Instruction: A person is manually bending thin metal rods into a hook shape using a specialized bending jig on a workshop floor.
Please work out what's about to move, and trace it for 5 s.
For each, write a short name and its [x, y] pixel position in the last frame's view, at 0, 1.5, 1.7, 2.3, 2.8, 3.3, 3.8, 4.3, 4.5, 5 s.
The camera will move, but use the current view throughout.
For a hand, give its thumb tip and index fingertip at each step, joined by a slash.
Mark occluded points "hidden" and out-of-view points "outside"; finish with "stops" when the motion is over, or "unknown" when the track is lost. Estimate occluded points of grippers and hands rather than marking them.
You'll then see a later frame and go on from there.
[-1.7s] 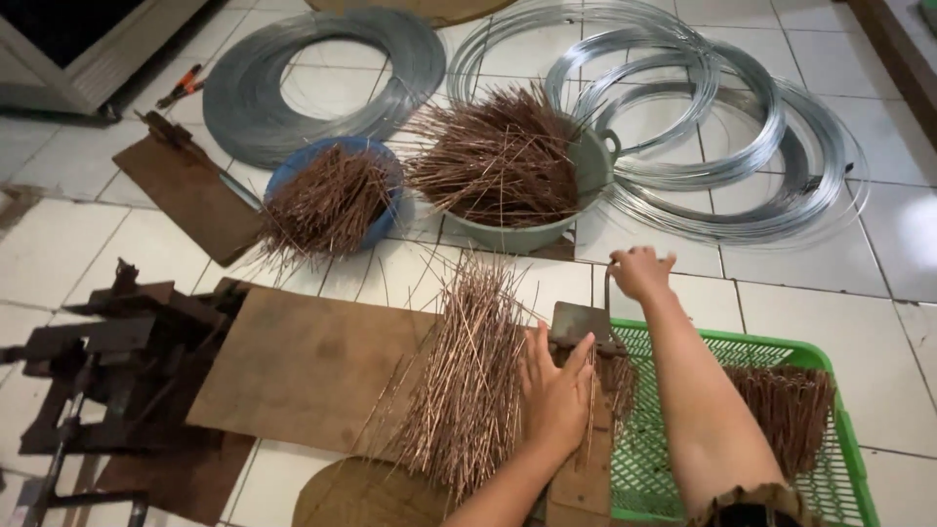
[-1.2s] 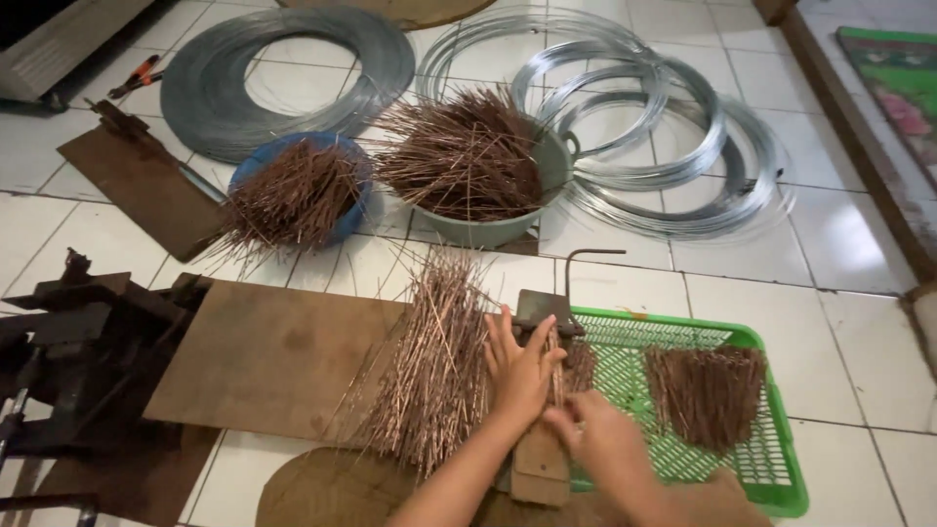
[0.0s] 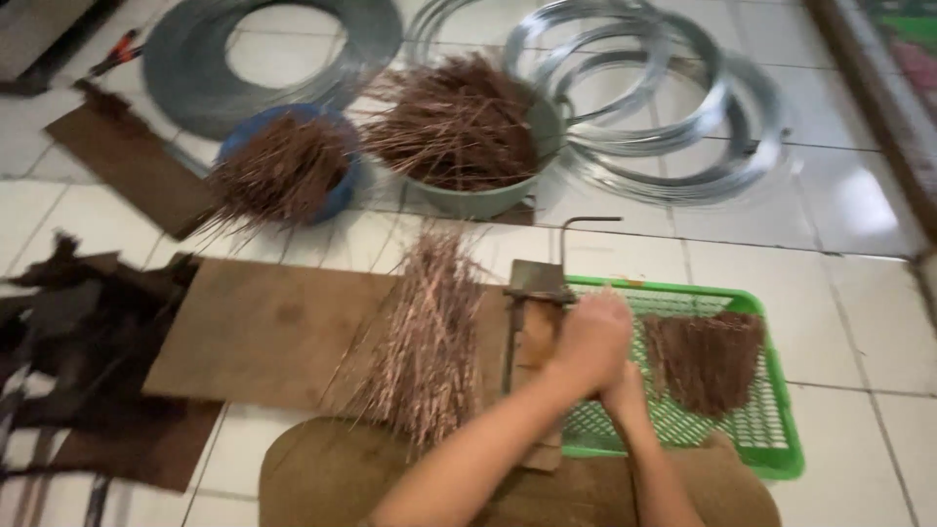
small bunch of thin copper rods: hidden [441, 335] [438, 336] [456, 298] [445, 306] [526, 260] [505, 286] [495, 289] [493, 285] [432, 275]
left hand: [618, 320]/[617, 306] [430, 337]/[433, 326] [432, 344]/[436, 340] [436, 314]/[452, 312] [442, 322]/[454, 312] [528, 277]/[539, 274] [492, 255]/[501, 247] [468, 263]/[469, 257] [463, 264]/[466, 255] [423, 262]/[429, 251]
right hand: [599, 344]/[593, 345] [436, 330]/[435, 333] [439, 327]/[440, 328] [473, 296]/[473, 281] [466, 313]/[457, 305] [536, 322]/[528, 316] [545, 344]/[532, 313] [613, 340]/[580, 318] [586, 353]/[574, 331] [711, 336]/[723, 318]

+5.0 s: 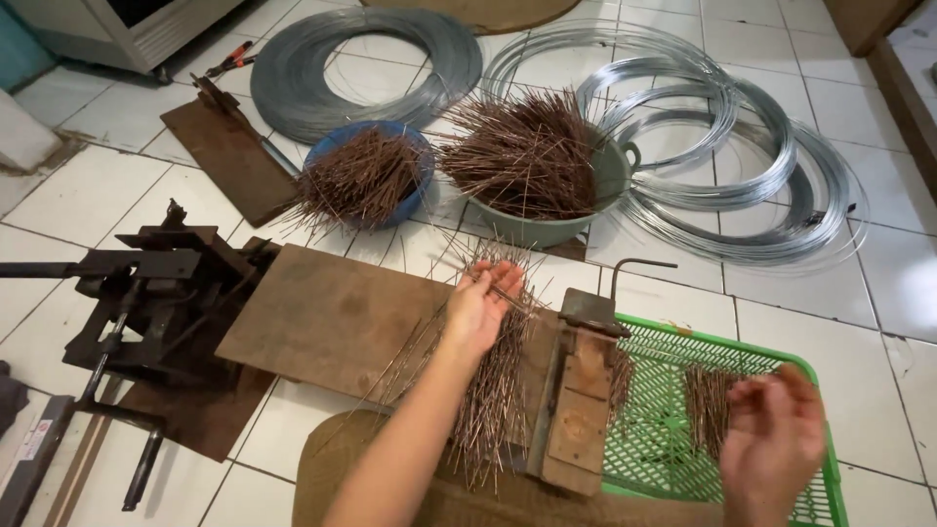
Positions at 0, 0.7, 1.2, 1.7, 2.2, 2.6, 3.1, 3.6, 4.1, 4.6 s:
small bunch of thin copper rods: [498, 288] [583, 362] [575, 371] [575, 380] [602, 409] [599, 401] [604, 404] [598, 404] [596, 402] [589, 402]
left hand: [492, 275]/[499, 266] [593, 378]/[609, 373] [580, 390]/[596, 379] [587, 405]/[594, 395] [600, 429]/[607, 425] [593, 429]/[601, 435] [596, 430]/[604, 432] [589, 427]/[599, 427] [591, 424]/[599, 422] [585, 423]/[594, 419]
right hand: [768, 384]/[782, 369] [641, 304]/[647, 275] [602, 359]/[598, 345] [615, 361]/[603, 366] [639, 338]/[628, 380] [653, 345]/[632, 378] [644, 328]/[634, 366] [654, 343]/[639, 364] [636, 329]/[634, 356] [638, 337]/[633, 361]

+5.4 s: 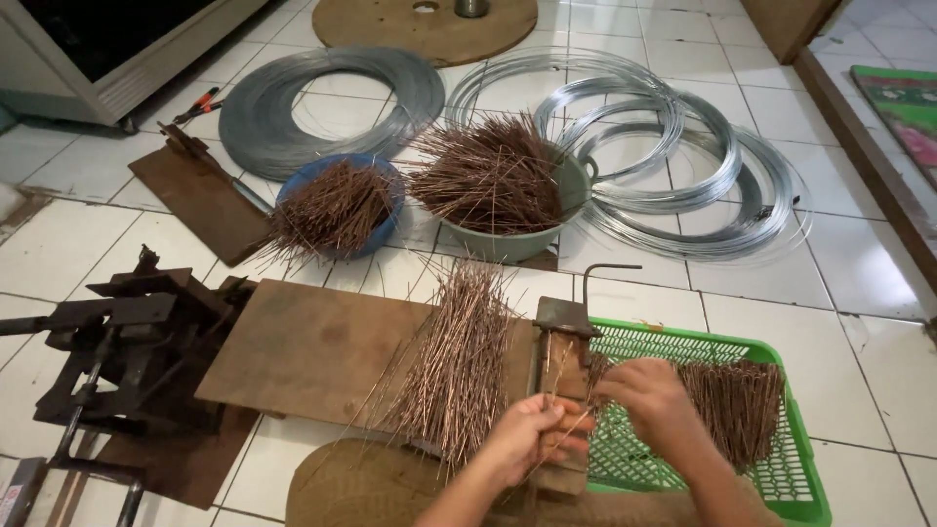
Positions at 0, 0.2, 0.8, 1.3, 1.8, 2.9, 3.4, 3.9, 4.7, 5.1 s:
small bunch of thin copper rods: [564, 425] [504, 390] [555, 335] [554, 301] [550, 302] [606, 246] [579, 248] [570, 261] [559, 279] [572, 279]
left hand: [562, 405]/[575, 410] [519, 366]/[527, 354] [569, 321]/[574, 318] [567, 300]/[570, 293] [564, 305]/[575, 300] [613, 261]/[620, 253] [593, 246]/[593, 237] [581, 258]/[578, 252] [572, 266]/[569, 261] [584, 278]/[580, 273]
right hand: [625, 387]/[597, 390] [646, 393]/[637, 380] [584, 406]/[572, 391] [567, 361]/[558, 351] [577, 377]/[560, 371] [577, 300]/[575, 295] [567, 287]/[564, 289] [559, 294]/[560, 298] [586, 282]/[581, 282] [580, 287]/[574, 288]

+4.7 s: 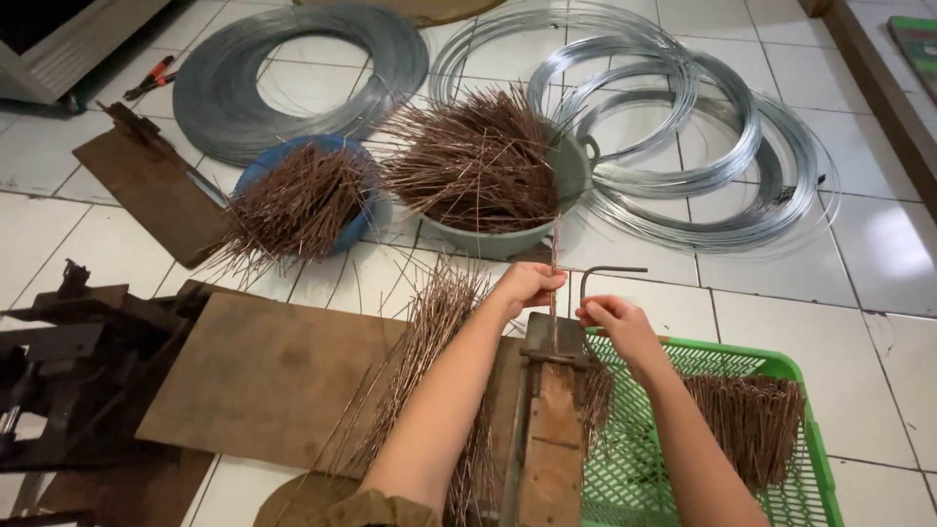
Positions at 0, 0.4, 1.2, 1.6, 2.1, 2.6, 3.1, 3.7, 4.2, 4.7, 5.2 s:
L-shaped metal lever of the bending jig: [583, 285] [583, 285] [583, 285] [583, 285] [583, 285] [576, 291] [593, 265] [637, 396] [614, 445] [636, 397] [580, 281]
small bunch of thin copper rods: [553, 293] [568, 297] [562, 342] [562, 342] [559, 337] [559, 337] [561, 334] [563, 392] [553, 419] [551, 403] [549, 402]
left hand: [569, 279]/[566, 271] [582, 296]/[578, 287] [573, 333]/[569, 326] [569, 342]/[560, 329] [564, 386]/[512, 351] [562, 393]/[516, 357] [561, 390]/[511, 354] [541, 373]/[516, 349] [561, 382]/[506, 346] [556, 378]/[506, 346] [557, 385]/[497, 345]
right hand: [585, 304]/[579, 301] [578, 310]/[570, 308] [557, 309]/[558, 307] [552, 307]/[555, 305] [553, 308]/[556, 316] [578, 281]/[602, 256] [584, 224]/[615, 207] [644, 480]/[686, 490] outside [665, 496]/[657, 480] [588, 254]/[587, 245]

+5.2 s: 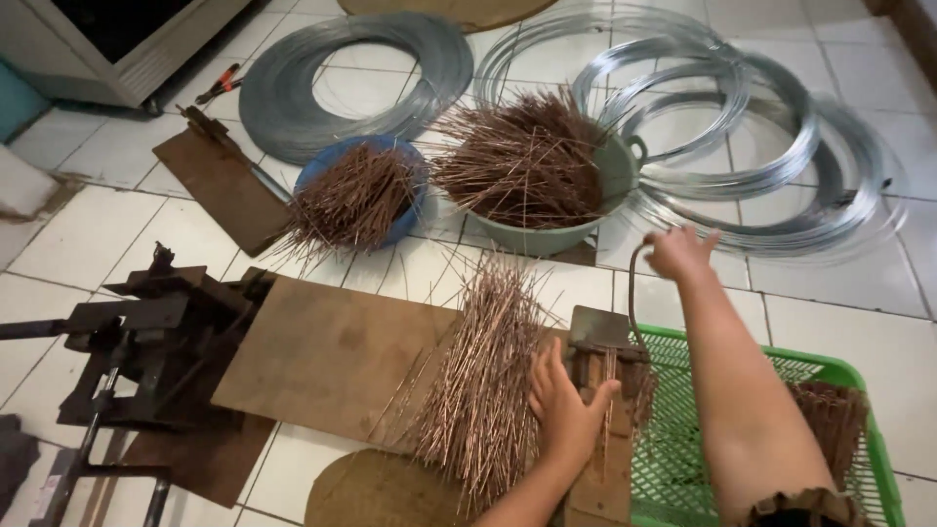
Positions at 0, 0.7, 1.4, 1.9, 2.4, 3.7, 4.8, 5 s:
L-shaped metal lever of the bending jig: [632, 281] [613, 280] stops
small bunch of thin copper rods: [608, 398] [612, 392] [627, 390] [598, 348] [683, 329] hidden hidden hidden
small bunch of thin copper rods: hidden hidden hidden hidden hidden hidden [533, 415] [553, 414]
left hand: [617, 381]/[553, 338] [614, 380]/[604, 383] [608, 384]/[596, 373] [602, 393]/[578, 361] [642, 431]/[599, 353] [475, 417]/[476, 409] [490, 413]/[495, 411] [483, 411]/[490, 412]
right hand: [644, 253]/[643, 244] [603, 451]/[623, 440] [641, 433]/[626, 433] [612, 382]/[604, 393] [672, 349]/[665, 348] [492, 366]/[524, 399] [531, 381]/[525, 383] [547, 392]/[539, 383]

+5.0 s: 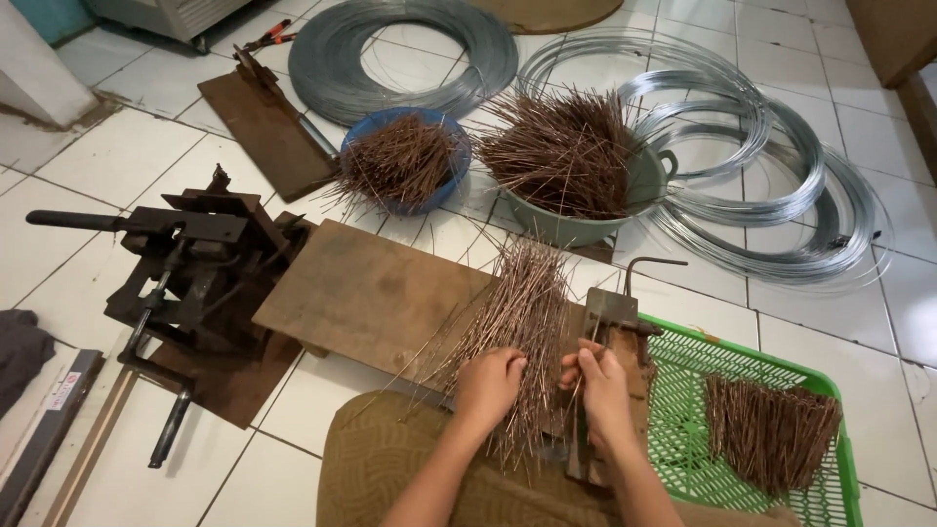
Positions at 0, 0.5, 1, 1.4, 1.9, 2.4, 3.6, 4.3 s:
small bunch of thin copper rods: [583, 373] [636, 379] [697, 326] [653, 342] [577, 330] [500, 375] [638, 338] [645, 297]
left hand: [520, 362]/[525, 366] [559, 340]/[549, 313] [700, 315]/[711, 280] [672, 349]/[690, 335] [595, 328]/[602, 315] [510, 353]/[513, 341] [655, 342]/[670, 331] [668, 304]/[684, 308]
right hand: [581, 353]/[572, 346] [630, 371]/[611, 359] [676, 350]/[662, 346] [622, 384]/[611, 388] [629, 384]/[610, 373] [596, 363]/[586, 360] [631, 401]/[614, 392] [634, 362]/[612, 353]

